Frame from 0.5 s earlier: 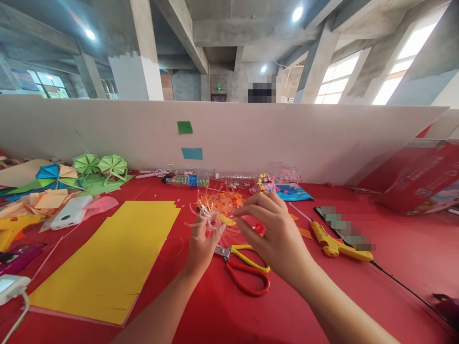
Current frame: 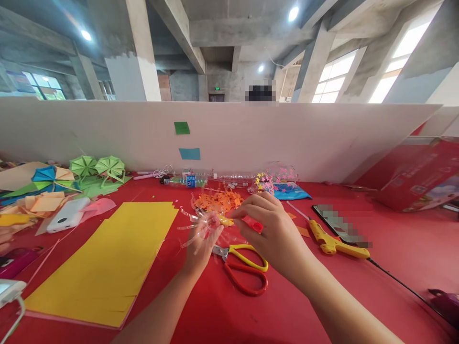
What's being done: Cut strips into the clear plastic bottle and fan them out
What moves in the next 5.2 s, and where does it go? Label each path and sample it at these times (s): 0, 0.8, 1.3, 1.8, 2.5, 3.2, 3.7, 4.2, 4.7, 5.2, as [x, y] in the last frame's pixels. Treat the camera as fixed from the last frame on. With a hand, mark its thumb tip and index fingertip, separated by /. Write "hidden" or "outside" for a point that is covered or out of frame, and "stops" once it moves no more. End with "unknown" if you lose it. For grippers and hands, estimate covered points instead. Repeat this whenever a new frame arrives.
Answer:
right hand: [238, 216]/[233, 222] [253, 207]/[244, 213] [241, 218]/[232, 221] [244, 220]/[237, 226] [234, 223]/[230, 229] [231, 225]/[228, 225] [230, 221]/[226, 227] [225, 223]/[224, 232] [227, 221]/[226, 227] [242, 212]/[237, 215]

